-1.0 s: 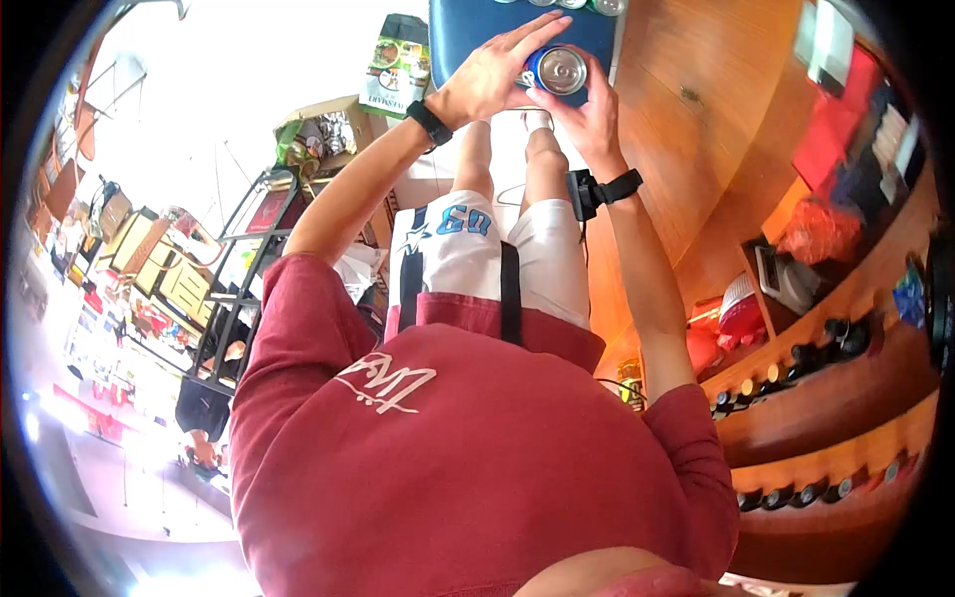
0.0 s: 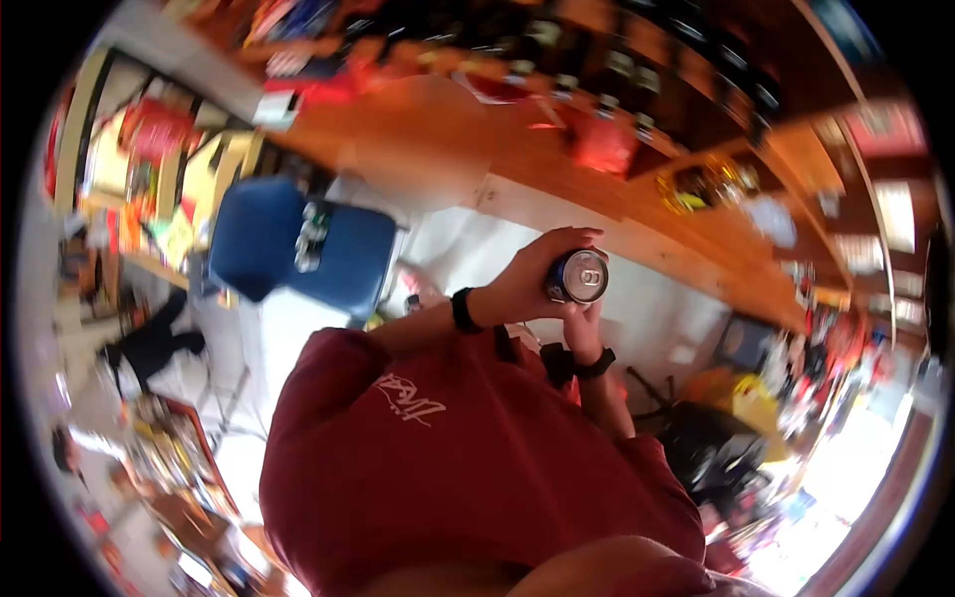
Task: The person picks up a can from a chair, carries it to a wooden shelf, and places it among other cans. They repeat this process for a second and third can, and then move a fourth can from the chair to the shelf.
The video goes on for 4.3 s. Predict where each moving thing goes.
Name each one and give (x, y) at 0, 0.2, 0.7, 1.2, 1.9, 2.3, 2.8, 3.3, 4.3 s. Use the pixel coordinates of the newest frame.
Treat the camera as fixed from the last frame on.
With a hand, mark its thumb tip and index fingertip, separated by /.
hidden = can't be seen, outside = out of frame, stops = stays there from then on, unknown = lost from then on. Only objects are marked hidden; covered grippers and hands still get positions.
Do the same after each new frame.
blue Pepsi can: (577, 278) (702, 363) (764, 423) (822, 391) (845, 382) (849, 381) (861, 361) (872, 339) (877, 312)
left hand: (574, 306)/(590, 239) (698, 390)/(727, 338) (759, 439)/(780, 417) (821, 403)/(829, 392) (843, 389)/(848, 382) (846, 389)/(851, 382) (859, 367)/(863, 359) (874, 349)/(876, 339) (872, 320)/(873, 316)
right hand: (558, 300)/(575, 248) (703, 392)/(705, 339) (759, 431)/(766, 412) (820, 394)/(822, 389) (846, 390)/(846, 381) (849, 389)/(850, 381) (862, 368)/(864, 361) (875, 348)/(874, 339) (879, 318)/(881, 319)

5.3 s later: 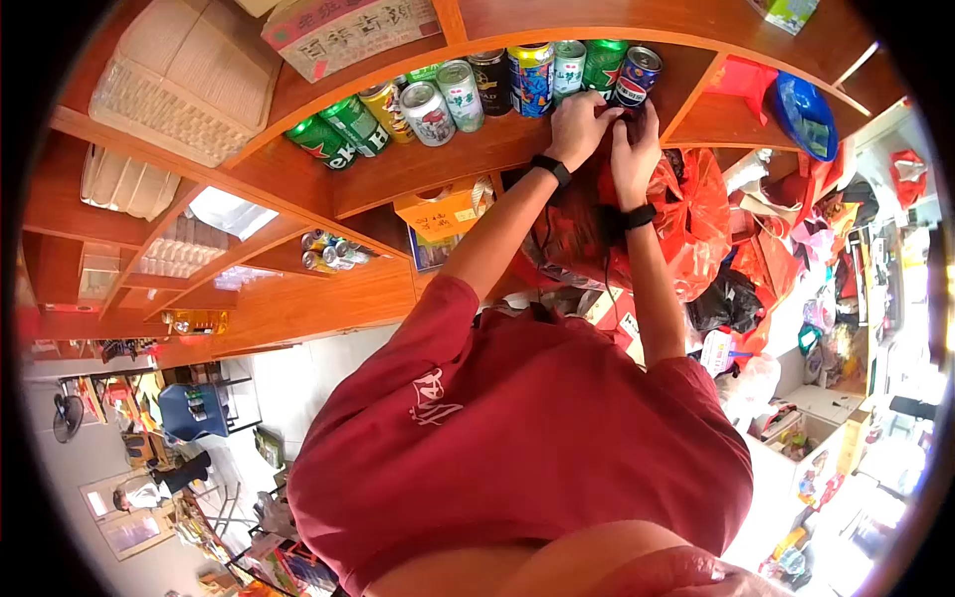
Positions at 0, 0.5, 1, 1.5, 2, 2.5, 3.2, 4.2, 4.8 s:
left hand: (617, 111)/(603, 107) (609, 113)/(605, 105) (600, 133)/(607, 123) (410, 362)/(402, 361) (380, 443)/(383, 443) (386, 446)/(392, 447) (296, 423)/(301, 424) (266, 454)/(267, 456) (230, 458)/(231, 457)
right hand: (621, 120)/(644, 100) (608, 125)/(625, 102) (594, 161)/(603, 132) (456, 309)/(452, 296) (418, 345)/(423, 338) (359, 378)/(364, 373) (292, 363)/(293, 357) (234, 387)/(238, 383) (214, 375)/(217, 372)

